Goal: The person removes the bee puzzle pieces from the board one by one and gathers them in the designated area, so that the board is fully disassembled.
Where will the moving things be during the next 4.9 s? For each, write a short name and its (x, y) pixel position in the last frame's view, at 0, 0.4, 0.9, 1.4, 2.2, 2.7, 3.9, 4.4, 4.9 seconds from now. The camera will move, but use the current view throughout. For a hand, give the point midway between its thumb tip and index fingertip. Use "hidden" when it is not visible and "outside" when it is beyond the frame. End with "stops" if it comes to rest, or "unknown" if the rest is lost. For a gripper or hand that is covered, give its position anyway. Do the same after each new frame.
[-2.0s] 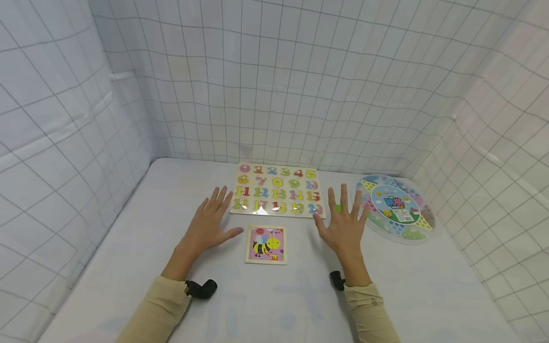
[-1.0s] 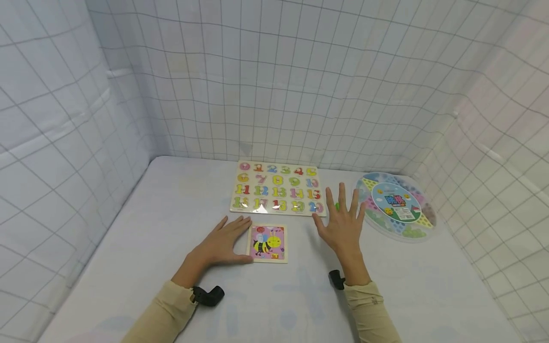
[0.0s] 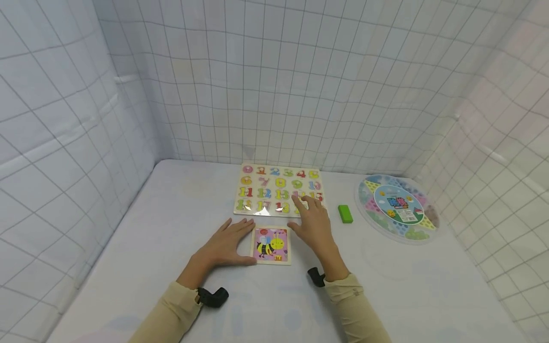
pink puzzle piece with red flower: (262, 233) (262, 233) (262, 233) (262, 233) (263, 232) (262, 232) (264, 231) (276, 230) (293, 232)
right hand: (282, 210) (265, 223) (251, 235) (250, 236) (251, 235) (251, 234) (251, 234) (264, 233) (283, 234)

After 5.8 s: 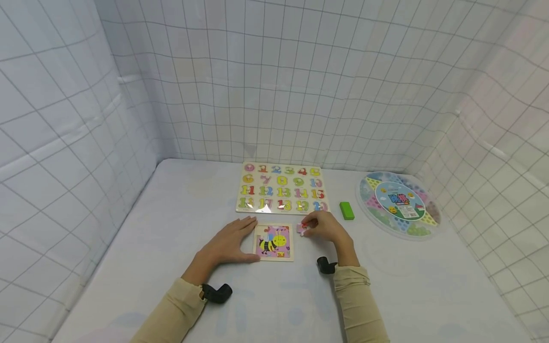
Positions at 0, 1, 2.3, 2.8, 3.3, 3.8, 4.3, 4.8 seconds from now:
right hand: (294, 230) (294, 230) (271, 230) (263, 231) stops

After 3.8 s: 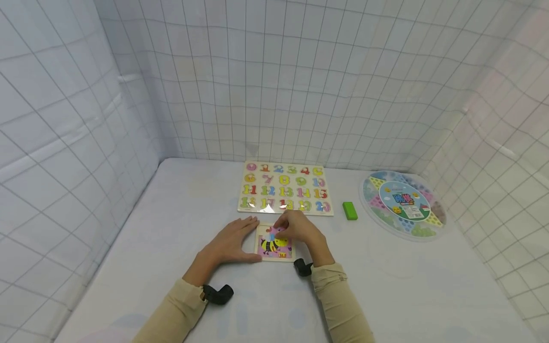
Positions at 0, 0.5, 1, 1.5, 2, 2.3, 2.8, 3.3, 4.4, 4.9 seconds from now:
pink puzzle piece with blue wing tip: (277, 231) (277, 230) (278, 230) (278, 230) (277, 230) (278, 229) (281, 229) (295, 229) (317, 229) (317, 229)
right hand: (266, 233) (266, 232) (266, 231) (267, 232) (266, 231) (267, 231) (271, 230) (284, 230) (309, 230) (310, 231)

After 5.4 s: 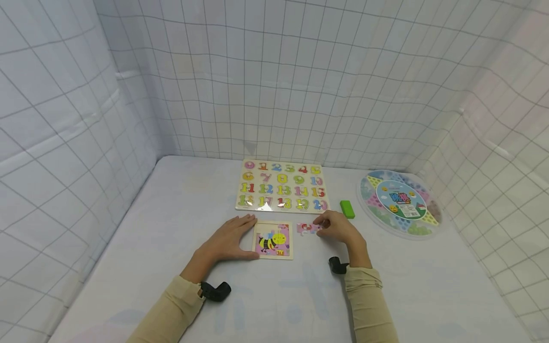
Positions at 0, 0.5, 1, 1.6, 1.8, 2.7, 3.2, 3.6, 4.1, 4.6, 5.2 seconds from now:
right hand: (307, 229) (307, 228) (295, 230) (279, 231) stops

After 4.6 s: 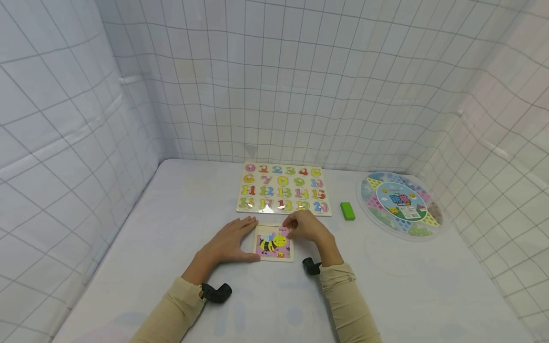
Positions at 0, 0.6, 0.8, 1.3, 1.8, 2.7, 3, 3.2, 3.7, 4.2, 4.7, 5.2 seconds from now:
pink puzzle piece with bee antennae: (286, 232) (285, 231) (285, 231) (285, 231) (287, 232) (317, 233) (324, 230) stops
right hand: (276, 232) (277, 231) (276, 232) (276, 232) (278, 232) (309, 231) (319, 229) (323, 230) (320, 231) (321, 231) (319, 230) (298, 231)

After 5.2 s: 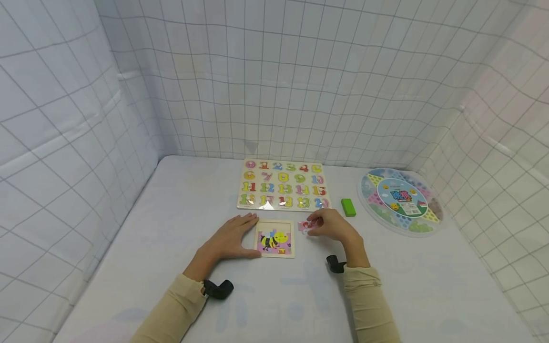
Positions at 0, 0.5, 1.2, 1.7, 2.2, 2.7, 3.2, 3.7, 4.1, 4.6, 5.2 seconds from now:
pink puzzle piece with striped bee tail: (263, 239) (263, 239) (263, 239) (263, 239) (263, 238) (265, 237) (264, 237) (269, 236) (282, 237) (295, 238) (304, 239)
right hand: (299, 228) (276, 232) (253, 239) (253, 240) (254, 239) (254, 237) (254, 238) (259, 238) (271, 238) (287, 240) (295, 241)

